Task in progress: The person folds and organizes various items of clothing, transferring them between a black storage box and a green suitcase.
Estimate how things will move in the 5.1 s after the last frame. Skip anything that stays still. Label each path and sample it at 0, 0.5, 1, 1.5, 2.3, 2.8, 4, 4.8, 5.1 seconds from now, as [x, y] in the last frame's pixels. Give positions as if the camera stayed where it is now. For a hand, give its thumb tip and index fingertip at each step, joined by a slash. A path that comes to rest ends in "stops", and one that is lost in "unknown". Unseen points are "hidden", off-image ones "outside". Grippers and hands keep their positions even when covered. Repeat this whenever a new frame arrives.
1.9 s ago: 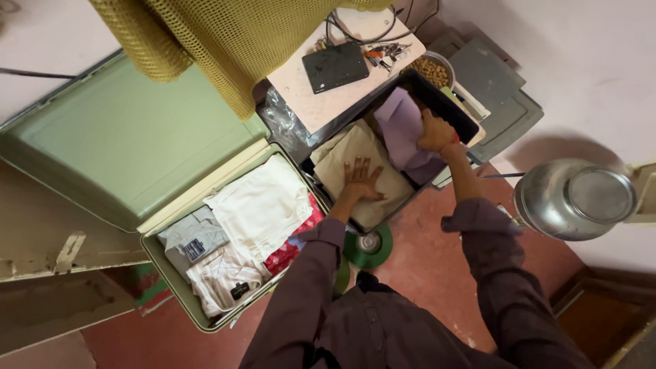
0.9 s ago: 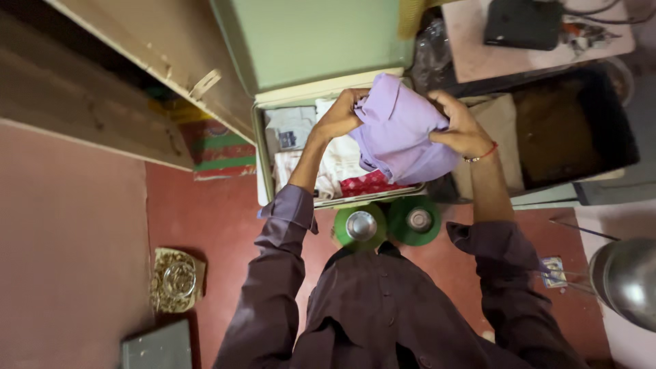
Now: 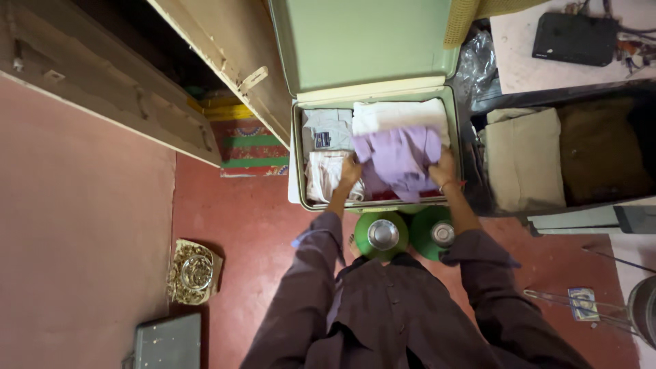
lavender garment: [398, 159] [411, 170] [406, 167] [407, 163] [408, 162] [409, 164] [402, 172] stops
beige shorts: [524, 160] [524, 160] [524, 160] [524, 160] [524, 160] [524, 160] [536, 156] [548, 131] [527, 144]
left hand: [363, 158]/[365, 148] [398, 175]/[389, 147] [396, 187]/[395, 157] [393, 179]/[395, 151] [399, 190]/[389, 153] [401, 189]/[394, 149] [499, 168]/[516, 128] [519, 149]/[521, 132] [491, 115]/[498, 114]
right hand: [424, 159]/[430, 145] [420, 170]/[428, 148] [414, 176]/[417, 150] [418, 172]/[419, 147] [415, 186]/[415, 157] [420, 157]/[425, 136] [529, 170]/[556, 173] [549, 157]/[572, 140] [435, 205]/[432, 199]

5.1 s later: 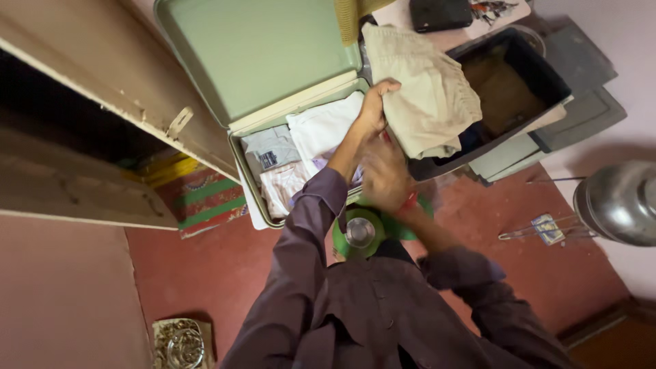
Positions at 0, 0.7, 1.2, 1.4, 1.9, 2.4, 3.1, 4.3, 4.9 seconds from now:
beige shorts: [422, 92] [306, 131] [265, 154] [264, 153] [270, 156] [279, 149] [275, 144] [274, 145] [271, 148]
left hand: [394, 82]/[399, 81] [271, 136]/[276, 133] [232, 170]/[214, 163] [243, 176]/[231, 157] [277, 172]/[259, 156] [277, 158]/[262, 145] [276, 154]/[258, 138] [285, 186]/[263, 145] [278, 155]/[260, 137]
right hand: [367, 166]/[361, 159] [345, 135]/[339, 109] [292, 151]/[293, 129] [296, 154]/[291, 132] [298, 159]/[289, 136] [293, 155]/[289, 133] [288, 146]/[284, 127] [300, 178]/[286, 138] [334, 157]/[329, 147]

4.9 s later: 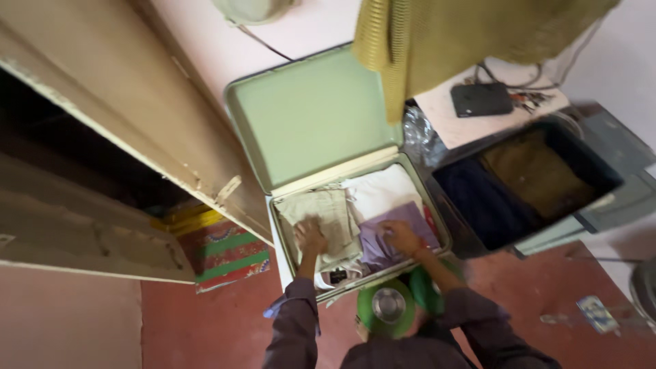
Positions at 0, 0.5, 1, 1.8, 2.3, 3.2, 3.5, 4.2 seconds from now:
navy blue garment: [482, 203] [482, 203] [472, 205] [456, 217] [460, 218] [462, 220] [475, 213] [510, 184]
left hand: [323, 230]/[306, 212] [434, 187]/[445, 181] [505, 186]/[505, 181] [473, 186]/[459, 163] [471, 186]/[458, 160] [472, 181]/[453, 177] [490, 175]/[470, 175] [533, 128]/[510, 143]
right hand: [383, 236]/[377, 225] [504, 209]/[500, 202] [529, 215]/[533, 198] [499, 211]/[497, 198] [498, 217]/[495, 200] [502, 221]/[498, 199] [501, 215]/[500, 197] [553, 159]/[525, 153]

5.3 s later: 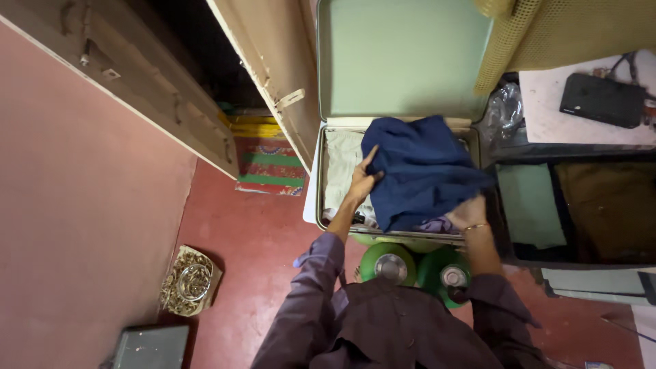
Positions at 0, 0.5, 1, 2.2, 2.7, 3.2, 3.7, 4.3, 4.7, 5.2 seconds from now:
navy blue garment: [420, 172] [397, 175] [423, 177] [437, 171] [434, 175] [431, 175] [438, 172] [454, 172] stops
left hand: [381, 176]/[377, 149] [373, 177]/[357, 161] [390, 156]/[388, 142] [417, 217]/[429, 179] [413, 214]/[426, 182] [414, 201]/[428, 174] [413, 221]/[426, 182] [481, 194]/[494, 186] [549, 235]/[566, 221] [544, 202]/[556, 193]
right hand: [472, 175]/[450, 168] [407, 202]/[411, 192] [439, 211]/[458, 192] [434, 198]/[449, 156] [441, 176]/[446, 145] [435, 169]/[435, 141] [425, 217]/[449, 188] [494, 231]/[493, 220] [560, 248]/[559, 246] [571, 256]/[566, 253]

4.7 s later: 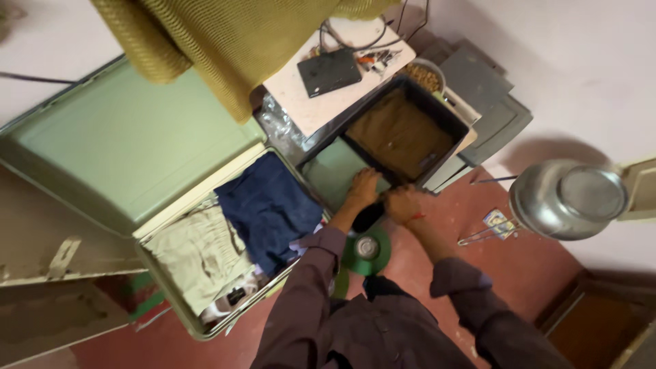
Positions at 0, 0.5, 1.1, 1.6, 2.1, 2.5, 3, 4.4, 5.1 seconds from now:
mint green garment: [338, 172] [352, 184] [360, 185] [331, 179] [230, 246] [219, 264] [242, 269] [245, 266] [241, 259]
left hand: [377, 191]/[378, 173] [359, 168]/[361, 155] [355, 180]/[354, 166] [306, 191]/[298, 169] [226, 254]/[213, 237] [191, 292]/[198, 282] [205, 306]/[181, 298] [244, 316]/[217, 271] [244, 302]/[213, 265]
right hand: [386, 200]/[386, 197] [392, 203]/[389, 202] [393, 201]/[389, 193] [357, 187]/[344, 179] [252, 236]/[251, 228] [257, 235]/[252, 229] [294, 238]/[292, 232] [297, 269]/[269, 233] [285, 265]/[260, 230]

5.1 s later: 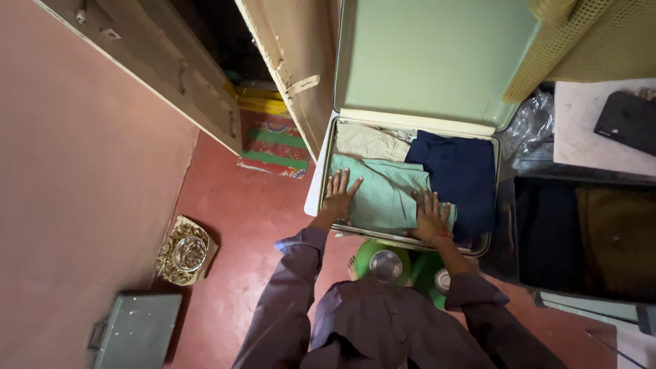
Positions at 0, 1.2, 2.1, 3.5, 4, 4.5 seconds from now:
mint green garment: [387, 195] [417, 195] [406, 156] [354, 199] [361, 199] [363, 192]
left hand: [348, 222]/[360, 176] [419, 170]/[406, 150] [395, 148]/[386, 133] [334, 172]/[333, 158] [344, 222]/[360, 169] [347, 217]/[364, 165]
right hand: [403, 232]/[416, 189] [348, 246]/[339, 245] [406, 169]/[411, 141] [360, 213]/[367, 167] [368, 229]/[361, 179] [369, 224]/[366, 176]

